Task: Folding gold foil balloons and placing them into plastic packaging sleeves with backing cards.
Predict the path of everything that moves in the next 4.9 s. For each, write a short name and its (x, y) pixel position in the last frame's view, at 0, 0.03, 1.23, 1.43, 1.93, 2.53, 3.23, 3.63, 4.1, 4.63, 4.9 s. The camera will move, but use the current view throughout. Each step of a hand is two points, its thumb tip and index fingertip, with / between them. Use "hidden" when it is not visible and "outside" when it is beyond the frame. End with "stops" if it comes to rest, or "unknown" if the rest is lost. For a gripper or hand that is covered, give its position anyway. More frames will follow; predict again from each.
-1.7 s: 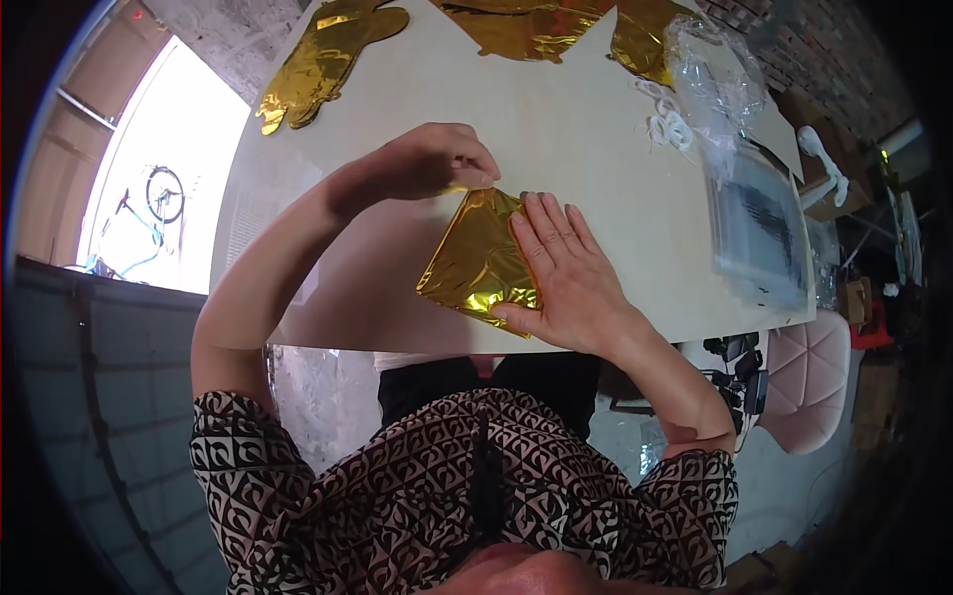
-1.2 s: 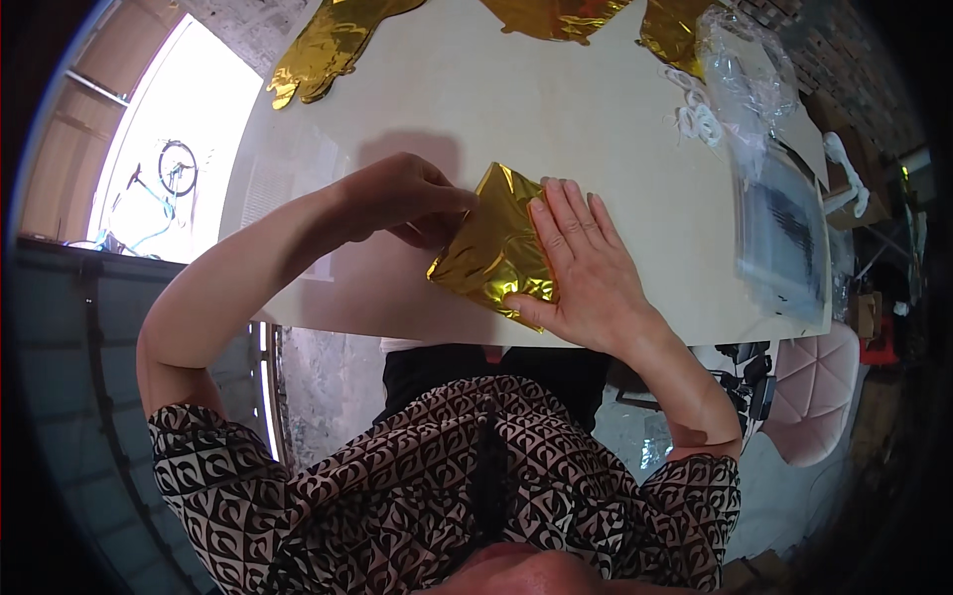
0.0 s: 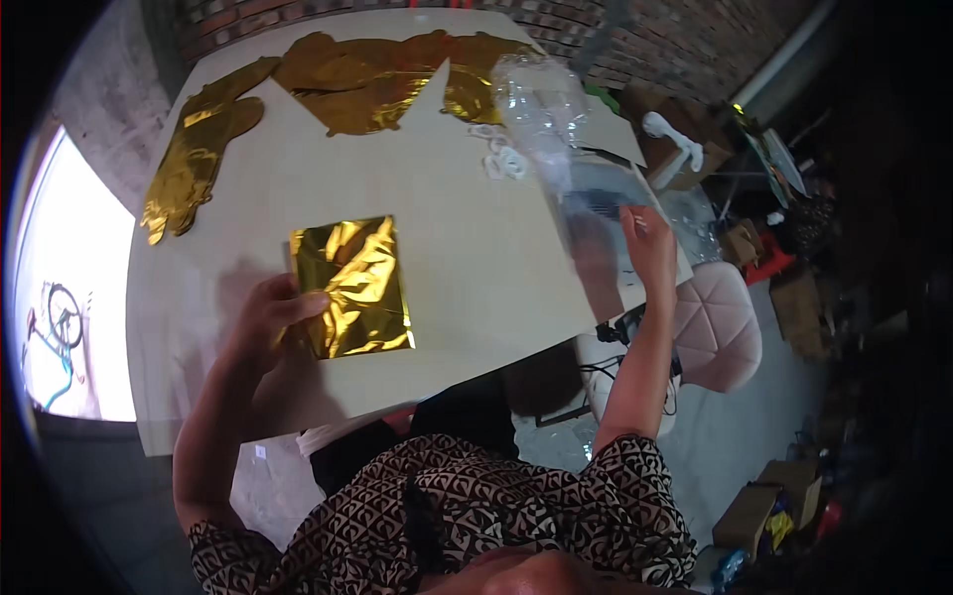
folded gold foil balloon: (351, 287) (351, 280) (319, 252) (289, 227) (274, 218) (282, 216) (332, 263) (332, 254) (352, 271) (390, 265) (406, 267)
grey backing card: hidden hidden (618, 120) (697, 94) (393, 287) (393, 287) (393, 287) (403, 278) (394, 279) stops
small white ribbon coil: hidden hidden hidden hidden hidden (467, 209) (419, 293) (419, 293) (419, 293) hidden hidden
left hand: (329, 307)/(331, 300) (322, 302)/(326, 294) (289, 266)/(296, 255) (261, 244)/(270, 244) (246, 240)/(258, 233) (250, 240)/(262, 235) (298, 267)/(307, 266) (297, 258)/(305, 257) (321, 272)/(320, 269) (365, 265)/(361, 263) (378, 266)/(372, 263)
right hand: (622, 214)/(620, 210) (633, 213)/(633, 209) (654, 153)/(656, 153) (717, 159)/(714, 145) (487, 260)/(465, 245) (481, 214)/(470, 188) (455, 269)/(445, 252) (415, 358)/(385, 322) (450, 314)/(443, 266) (462, 320)/(464, 239) (460, 320)/(469, 232)

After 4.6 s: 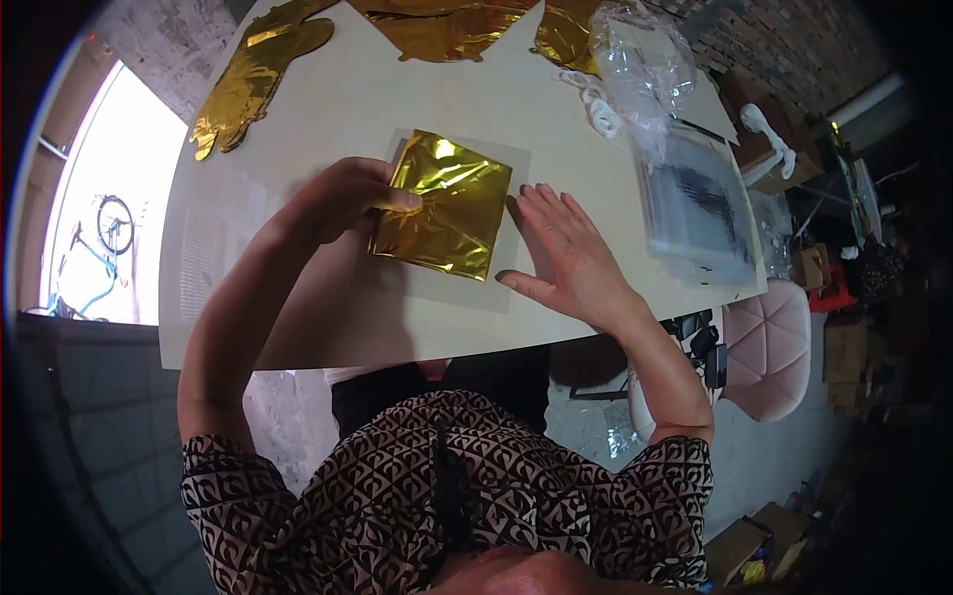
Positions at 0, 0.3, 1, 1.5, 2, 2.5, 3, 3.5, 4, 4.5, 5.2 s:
folded gold foil balloon: (442, 205) (459, 210) (453, 212) (453, 217) (452, 218) (453, 224) (463, 228) (465, 229) (467, 229) (459, 233) (385, 239)
grey backing card: (450, 220) (450, 220) (450, 220) (450, 220) (450, 220) (450, 220) (450, 220) (450, 220) (450, 220) (450, 220) (380, 235)
left hand: (414, 202)/(410, 199) (428, 205)/(423, 201) (436, 215)/(430, 211) (444, 204)/(431, 207) (433, 192)/(410, 169) (436, 203)/(451, 173) (441, 204)/(454, 178) (436, 256)/(457, 171) (436, 255)/(457, 170) (424, 209)/(427, 135) (359, 270)/(395, 239)
right hand: (511, 279)/(529, 190) (510, 279)/(535, 183) (479, 272)/(492, 161) (470, 283)/(479, 170) (469, 282)/(478, 173) (474, 286)/(472, 183) (500, 284)/(460, 257) (510, 273)/(472, 245) (538, 231)/(496, 229) (512, 254)/(472, 246) (407, 290)/(380, 244)

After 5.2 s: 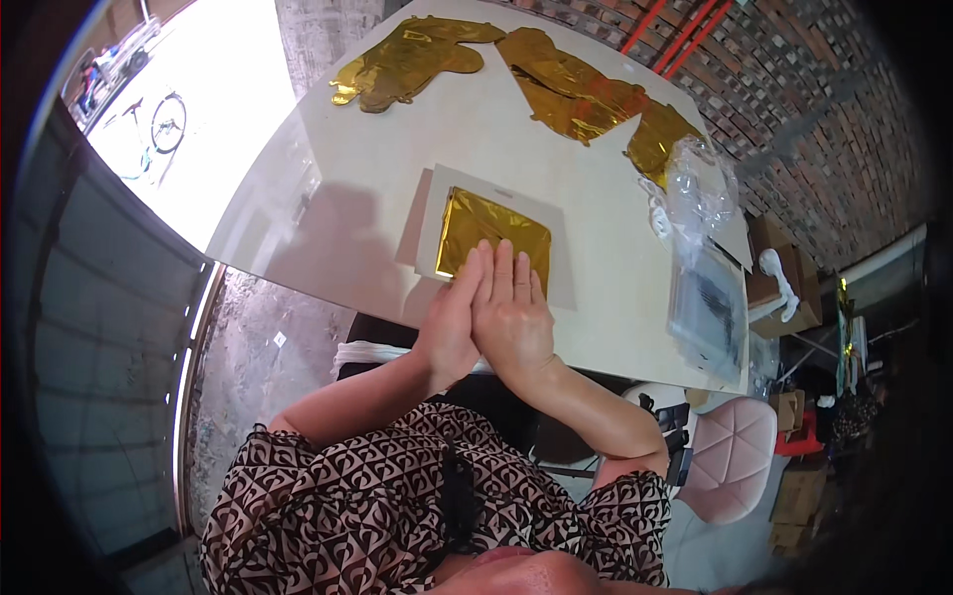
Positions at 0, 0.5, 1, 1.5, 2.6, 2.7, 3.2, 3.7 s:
folded gold foil balloon: (496, 242) (472, 257) (441, 245) (449, 225) (411, 193) (411, 189) (401, 190) (405, 193)
grey backing card: (493, 238) (482, 251) (449, 243) (457, 231) (422, 194) (421, 189) (412, 191) (415, 195)
clear plastic sleeve with warning text: hidden hidden (700, 320) (605, 262) (547, 282) (551, 278) (556, 261) (545, 244)
left hand: (472, 255)/(500, 247) (425, 240)/(453, 239) (394, 214)/(417, 223) (411, 196)/(430, 206) (382, 164)/(391, 172) (383, 159)/(390, 167) (375, 158)/(379, 168) (379, 161)/(383, 172)
right hand: (490, 290)/(491, 245) (637, 322)/(647, 278) (729, 327)/(732, 319) (587, 259)/(599, 248) (544, 279)/(533, 252) (548, 274)/(542, 244) (549, 277)/(524, 253) (533, 263)/(517, 245)

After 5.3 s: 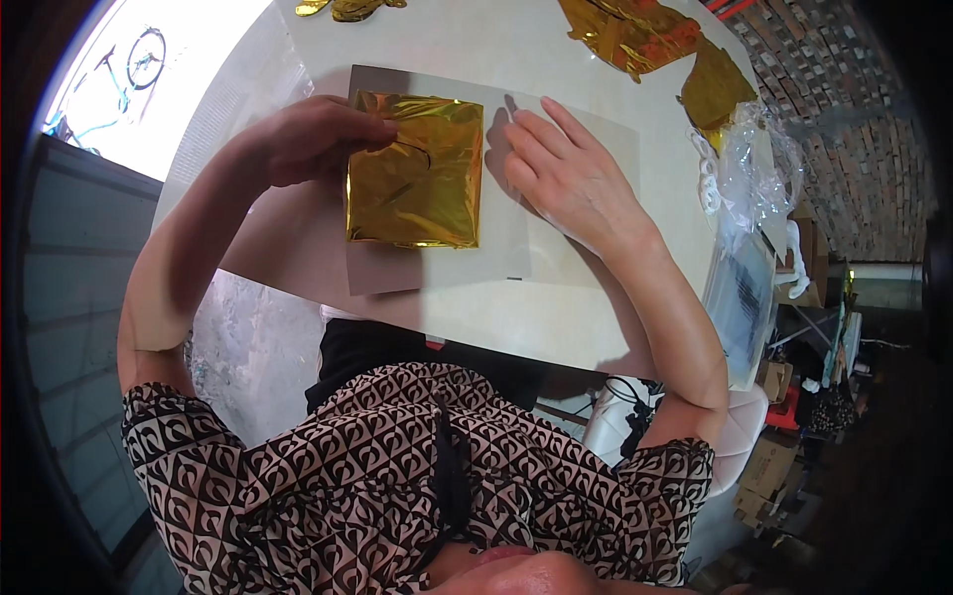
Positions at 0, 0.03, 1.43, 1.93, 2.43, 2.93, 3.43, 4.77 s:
folded gold foil balloon: (415, 171) (417, 172) (453, 194) (464, 202) (469, 200) (481, 207) (492, 219) (519, 193)
grey backing card: (436, 181) (436, 181) (458, 203) (470, 211) (475, 206) (488, 212) (504, 223) (525, 193)
clear plastic sleeve with warning text: (575, 201) (574, 202) (559, 250) (556, 249) (557, 249) (563, 250) (563, 258) (567, 167)
left hand: (391, 124)/(395, 142) (393, 125)/(397, 143) (456, 151)/(437, 169) (472, 154)/(454, 175) (483, 155)/(468, 177) (490, 165)/(478, 181) (507, 172)/(487, 186) (453, 191)/(472, 171)
right hand: (529, 169)/(524, 161) (529, 169)/(524, 161) (533, 245)/(537, 231) (531, 253)/(529, 241) (546, 228)/(538, 222) (538, 314)/(567, 163) (528, 316)/(554, 171) (641, 254)/(642, 205)

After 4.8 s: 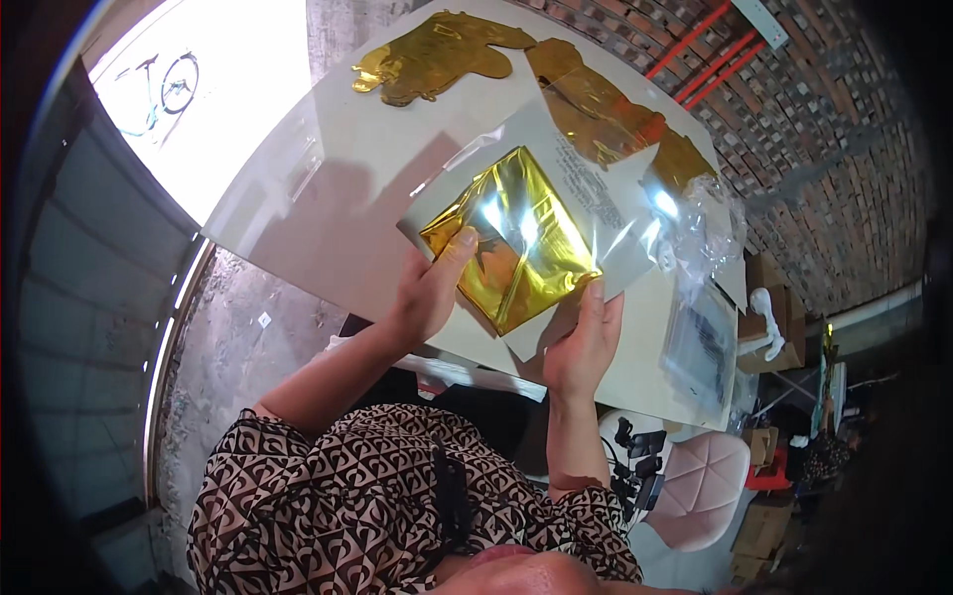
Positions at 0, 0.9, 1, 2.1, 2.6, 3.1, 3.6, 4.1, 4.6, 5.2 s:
folded gold foil balloon: (512, 241) (482, 262) (481, 266) (488, 304) (485, 297) (486, 288) (496, 283) (487, 283) (478, 284) (475, 283)
grey backing card: (517, 241) (487, 265) (486, 269) (494, 297) (487, 292) (490, 282) (498, 274) (488, 275) (479, 277) (476, 278)
clear plastic sleeve with warning text: (545, 223) (500, 260) (499, 265) (496, 290) (489, 286) (491, 277) (499, 270) (488, 274) (479, 276) (475, 279)
left hand: (469, 234)/(481, 224) (441, 258)/(444, 241) (446, 261)/(448, 242) (453, 336)/(440, 302) (457, 341)/(447, 309) (458, 346)/(465, 322) (478, 344)/(479, 317) (474, 345)/(479, 336) (468, 347)/(476, 347) (463, 364)/(464, 373)
right hand: (599, 284)/(600, 253) (490, 360)/(491, 349) (494, 359)/(489, 348) (504, 389)/(507, 378) (489, 368)/(490, 361) (487, 364)/(489, 359) (492, 363)/(494, 359) (495, 358)/(497, 346) (486, 358)/(490, 348) (485, 354)/(488, 345)

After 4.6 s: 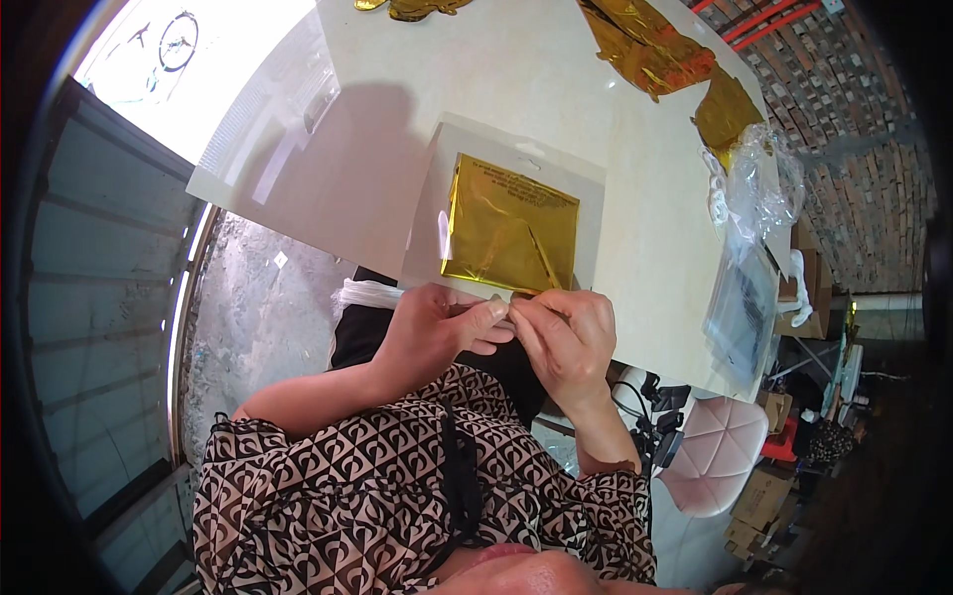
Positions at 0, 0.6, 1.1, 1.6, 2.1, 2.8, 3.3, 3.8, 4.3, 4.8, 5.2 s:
folded gold foil balloon: (511, 225) (506, 222) (518, 209) (511, 218) (514, 222) (514, 218) (513, 216) (513, 216) (522, 212) stops
thin translucent straw: hidden hidden hidden hidden hidden hidden hidden hidden (548, 310) (569, 324) (585, 291)
left hand: (497, 302)/(506, 299) (490, 320)/(492, 328) (404, 333)/(401, 320) (431, 299)/(456, 258) (474, 280)/(524, 203) (456, 179)/(469, 141) (447, 119)/(451, 119) (448, 190)/(454, 156) (464, 264)/(472, 251) (462, 260)/(467, 246) (470, 267)/(482, 244)
right hand: (518, 313)/(523, 304) (516, 308)/(521, 300) (573, 292)/(577, 279) (577, 295)/(579, 278) (553, 276)/(579, 212) (777, 158)/(778, 151) (740, 189)/(747, 190) (776, 174)/(780, 166) (579, 341)/(588, 333) (577, 356)/(580, 359) (581, 331)/(586, 327)

